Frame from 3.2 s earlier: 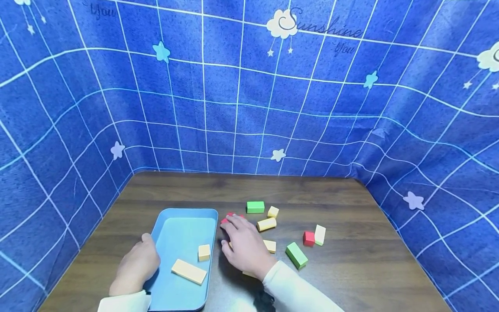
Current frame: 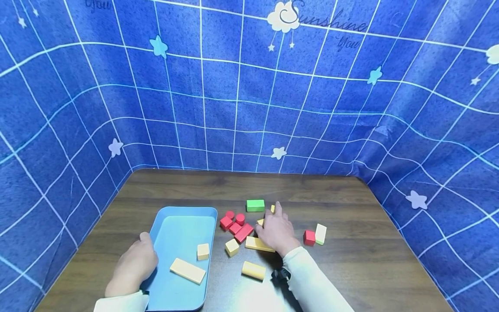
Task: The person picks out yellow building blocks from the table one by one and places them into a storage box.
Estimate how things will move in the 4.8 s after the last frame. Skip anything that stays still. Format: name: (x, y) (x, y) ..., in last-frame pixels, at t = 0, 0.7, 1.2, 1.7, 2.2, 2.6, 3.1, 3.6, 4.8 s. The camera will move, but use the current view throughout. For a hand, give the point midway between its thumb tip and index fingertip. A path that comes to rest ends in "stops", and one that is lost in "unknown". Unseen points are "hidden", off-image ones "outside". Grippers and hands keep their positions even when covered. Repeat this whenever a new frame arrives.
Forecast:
small yellow cube: (273, 209) (276, 207) (269, 206) (266, 208) (262, 208) (258, 211) (254, 214) (247, 217) (234, 225)
right hand: (256, 217) (260, 216) (261, 210) (261, 206) (254, 207) (248, 213) (243, 218) (239, 224) (227, 226)

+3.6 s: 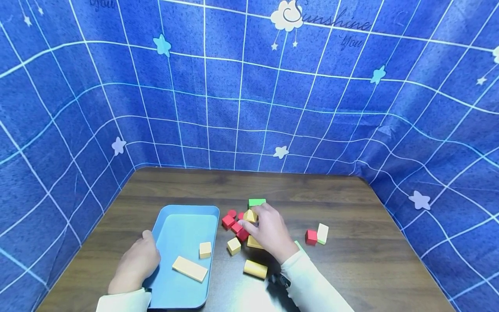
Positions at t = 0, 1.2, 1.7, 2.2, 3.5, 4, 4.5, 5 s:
small yellow cube: (249, 216) (237, 224) (230, 230) (227, 234) (216, 243) (213, 247) (208, 250) (206, 252)
right hand: (241, 223) (229, 225) (224, 230) (220, 235) (209, 247) (206, 249) (202, 250) (200, 251)

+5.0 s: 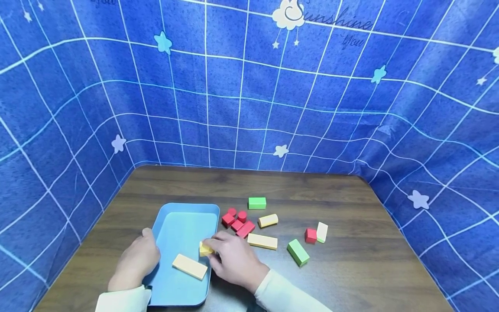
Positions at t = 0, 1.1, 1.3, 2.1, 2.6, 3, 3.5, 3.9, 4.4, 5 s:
small yellow cube: (206, 250) (204, 260) stops
right hand: (201, 249) (198, 260) stops

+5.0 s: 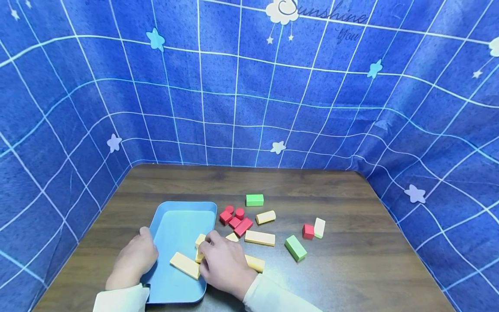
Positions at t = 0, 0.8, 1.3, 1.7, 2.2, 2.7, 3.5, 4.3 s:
long flat yellow block: (260, 238) (260, 238) (260, 238) (260, 238) (260, 238) hidden hidden (249, 233)
right hand: (197, 257) (211, 246) (219, 240) (225, 235) (230, 234) (236, 232) (241, 232) (244, 231)

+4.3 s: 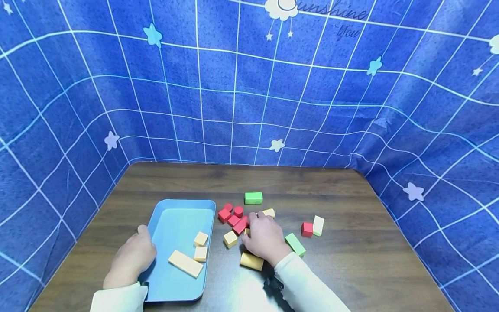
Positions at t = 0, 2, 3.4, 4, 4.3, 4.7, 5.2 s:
long flat yellow block: (248, 232) (253, 241) (247, 239) (238, 239) (233, 241) (226, 243) (219, 245)
right hand: (242, 229) (251, 243) (247, 242) (240, 243) (235, 244) (228, 247) (218, 245)

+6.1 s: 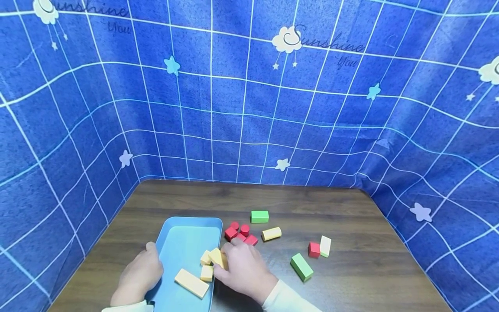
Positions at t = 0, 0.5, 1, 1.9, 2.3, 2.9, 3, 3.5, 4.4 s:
long flat yellow block: (218, 258) (213, 261) (208, 266) (197, 276) (192, 279) (187, 286) (186, 286) (182, 290) (182, 293)
right hand: (215, 262) (212, 266) (207, 273) (195, 279) (194, 286) (188, 292) (187, 293) (183, 297) (183, 300)

